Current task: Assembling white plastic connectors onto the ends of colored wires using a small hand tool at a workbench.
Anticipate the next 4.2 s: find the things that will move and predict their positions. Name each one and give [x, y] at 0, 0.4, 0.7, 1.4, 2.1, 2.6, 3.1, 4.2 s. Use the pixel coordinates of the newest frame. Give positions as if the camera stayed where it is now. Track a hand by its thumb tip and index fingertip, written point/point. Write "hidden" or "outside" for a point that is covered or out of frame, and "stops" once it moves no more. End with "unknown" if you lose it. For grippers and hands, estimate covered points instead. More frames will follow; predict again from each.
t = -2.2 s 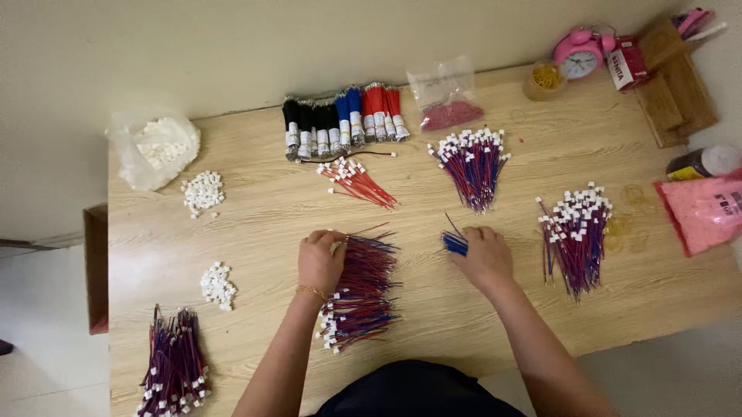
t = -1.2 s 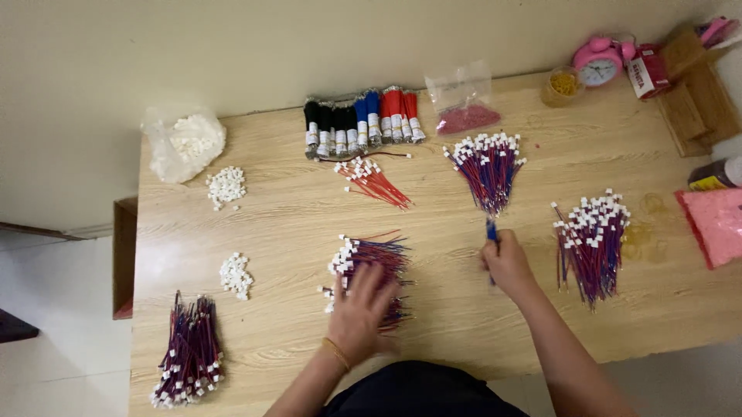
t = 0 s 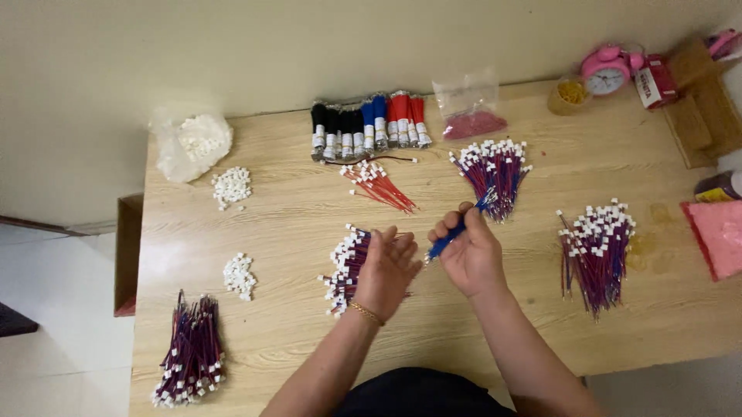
bundle of blue wires: [456, 231] [438, 230] [412, 239] [426, 252] [397, 190] [403, 197] [423, 279] [428, 268]
pile of red and blue wires with white connectors: [357, 272] [357, 272] [357, 272] [357, 272] [355, 268] [345, 250] [360, 187] [360, 197]
bunch of red wires with white connectors: [378, 184] [378, 184] [378, 184] [378, 184] [373, 182] [387, 193] [403, 278] [395, 279]
left hand: [371, 231]/[396, 228] [356, 232]/[383, 222] [344, 203]/[366, 183] [330, 225]/[332, 216] [370, 329]/[379, 251] [369, 284]/[366, 250] [370, 204]/[378, 181] [387, 275]/[385, 271]
right hand: [473, 210]/[461, 207] [435, 223]/[427, 222] [411, 242]/[400, 248] [426, 255]/[420, 261] [375, 204]/[401, 182] [401, 202]/[396, 187] [422, 286]/[413, 267] [423, 273]/[420, 273]

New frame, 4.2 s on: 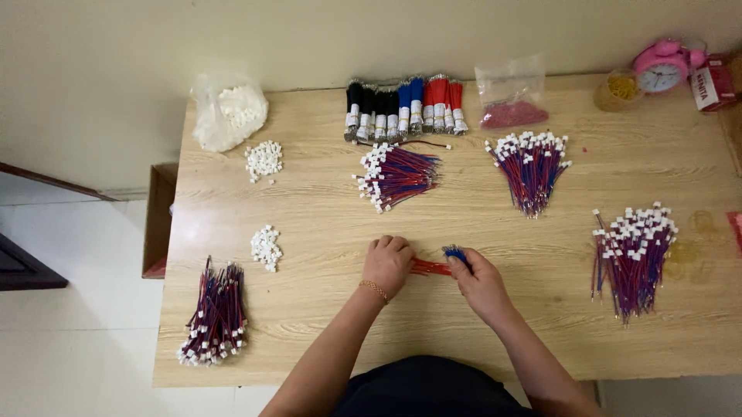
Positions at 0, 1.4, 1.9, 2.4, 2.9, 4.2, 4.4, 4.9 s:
bundle of blue wires: [458, 257] [447, 256] [447, 247] [444, 240] [441, 244] stops
single red wire with white connector: hidden [422, 265] [425, 258] [421, 251] stops
left hand: [412, 261]/[410, 257] [417, 256]/[420, 250] [416, 248]/[417, 247] [414, 243]/[416, 240] [412, 240]/[416, 241] [407, 248]/[408, 238] [407, 249]/[408, 236] [413, 248]/[413, 235]
right hand: [453, 261]/[448, 261] [432, 260]/[433, 259] [430, 254]/[430, 253] [427, 240]/[431, 248] [422, 249]/[428, 253] [428, 256]/[431, 254] [428, 252]/[431, 252] [425, 250]/[428, 247]

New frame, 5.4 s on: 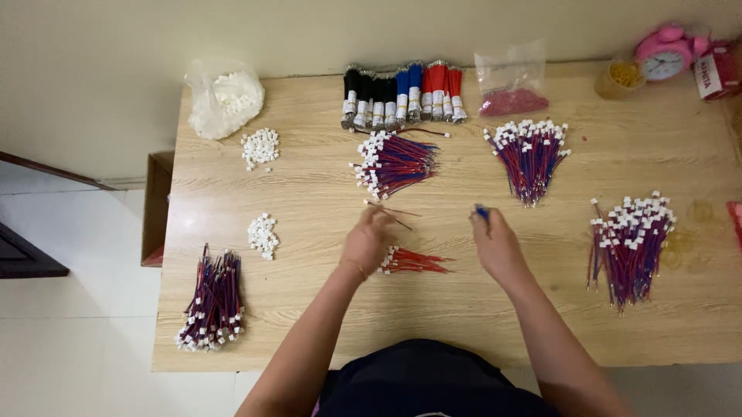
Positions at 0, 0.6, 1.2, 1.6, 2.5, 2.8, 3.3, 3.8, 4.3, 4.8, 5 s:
bundle of blue wires: [482, 215] [439, 228] [437, 233] [442, 229] [436, 231] [437, 229] [433, 228] [483, 199] [443, 229] [437, 232] [436, 233]
single red wire with white connector: hidden [398, 250] [429, 218] [431, 213] [413, 238] [416, 236] [416, 232] [409, 211] stops
single red wire with white connector: hidden hidden hidden hidden hidden hidden hidden hidden [405, 244] [411, 238] [414, 230]
left hand: [398, 242]/[398, 227] [407, 251]/[401, 245] [411, 236]/[412, 233] [410, 234]/[413, 232] [401, 226]/[414, 226] [405, 227]/[415, 227] [413, 226]/[419, 225] [387, 216]/[384, 204] [390, 247]/[387, 242] [399, 236]/[403, 230] [402, 230]/[409, 223]
right hand: [476, 215]/[474, 219] [428, 232]/[430, 237] [425, 239]/[425, 238] [425, 234]/[427, 234] [424, 241]/[430, 235] [426, 241]/[433, 235] [421, 237]/[430, 234] [474, 200]/[466, 207] [435, 235]/[437, 242] [422, 240]/[430, 237] [421, 238]/[427, 235]

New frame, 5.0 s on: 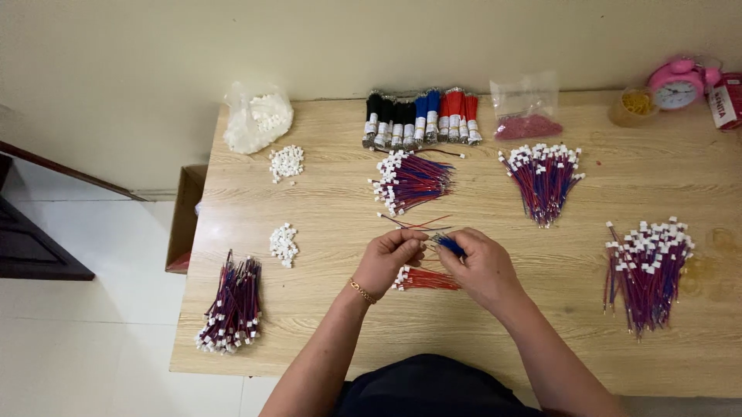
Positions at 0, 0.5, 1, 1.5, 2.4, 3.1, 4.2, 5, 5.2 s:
bundle of blue wires: [451, 246] [451, 245] [451, 244] [447, 241] [472, 239] [454, 244] [449, 240] [439, 241] [440, 236]
single red wire with white connector: [429, 243] [427, 244] [429, 244] [429, 242] [425, 226] hidden hidden hidden hidden
single red wire with white connector: hidden hidden hidden hidden [427, 260] [418, 251] [424, 242] [425, 245] [424, 255]
left hand: [418, 242]/[424, 236] [417, 241]/[424, 236] [419, 241]/[426, 236] [418, 240]/[425, 237] [403, 264]/[399, 255] [402, 243]/[404, 237] [417, 239]/[423, 230] [420, 242]/[425, 234] [415, 238]/[420, 230]
right hand: [436, 249]/[442, 247] [437, 247]/[443, 244] [438, 248]/[447, 249] [434, 245]/[445, 248] [461, 240]/[461, 235] [437, 249]/[440, 248] [435, 247]/[442, 244] [429, 245]/[435, 242] [429, 240]/[430, 239]

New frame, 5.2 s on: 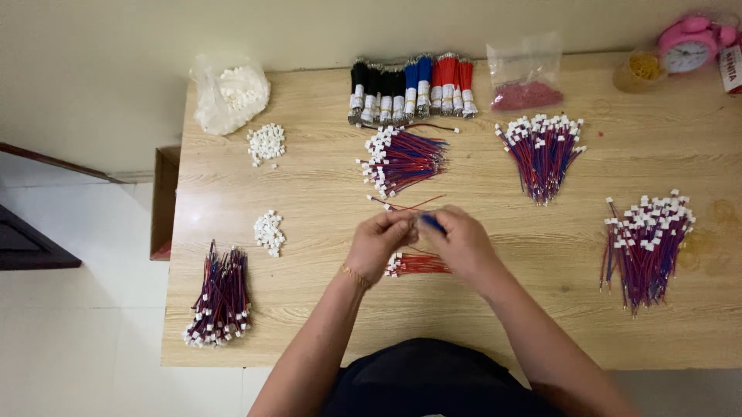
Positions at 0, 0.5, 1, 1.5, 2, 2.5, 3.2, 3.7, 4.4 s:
bundle of blue wires: [434, 224] [468, 215] [440, 230] [446, 228] [439, 231] [436, 229] [436, 222] [429, 223] [464, 214]
single red wire with white connector: [417, 241] [416, 215] hidden hidden hidden hidden hidden hidden hidden
single red wire with white connector: hidden [416, 251] [420, 231] [423, 232] [417, 233] [418, 232] [418, 226] [415, 225] [412, 234]
left hand: [407, 224]/[412, 215] [403, 247]/[403, 237] [412, 233]/[416, 226] [415, 233]/[420, 229] [409, 226]/[418, 226] [411, 228]/[417, 228] [411, 220]/[416, 220] [412, 222]/[413, 227] [406, 261]/[402, 255]
right hand: [421, 229]/[423, 226] [462, 218]/[459, 221] [431, 237]/[431, 237] [434, 234]/[439, 234] [426, 236]/[435, 232] [426, 237]/[436, 231] [423, 227]/[430, 227] [416, 226]/[423, 226] [458, 214]/[453, 223]

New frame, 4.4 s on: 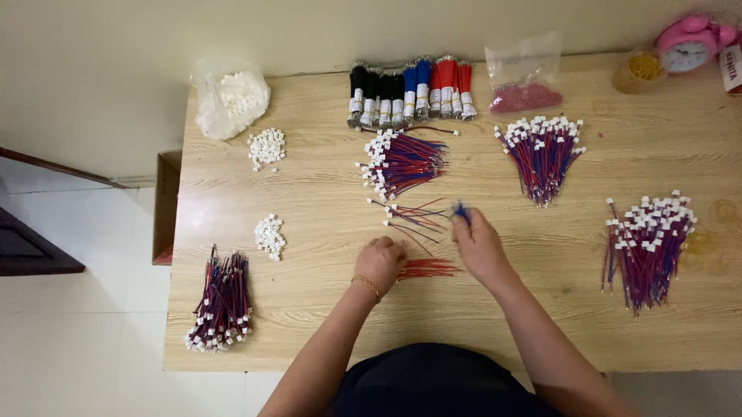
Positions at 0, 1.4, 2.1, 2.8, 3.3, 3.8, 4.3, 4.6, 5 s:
bundle of blue wires: [463, 215] [439, 231] [449, 210] [447, 234] [439, 234] [440, 234] [434, 232] stops
single red wire with white connector: hidden hidden hidden hidden [439, 226] [421, 237] [412, 234] stops
left hand: [406, 263]/[402, 257] [410, 229]/[416, 221] [403, 221]/[403, 213] [399, 265]/[393, 259] [410, 238]/[412, 232] [414, 235]/[417, 233] [406, 227]/[413, 229] stops
right hand: [456, 216]/[452, 224] [424, 237]/[436, 234] [443, 215]/[440, 219] [436, 233]/[437, 236] [431, 238]/[431, 242] [431, 243]/[432, 241] [422, 238]/[430, 233] stops

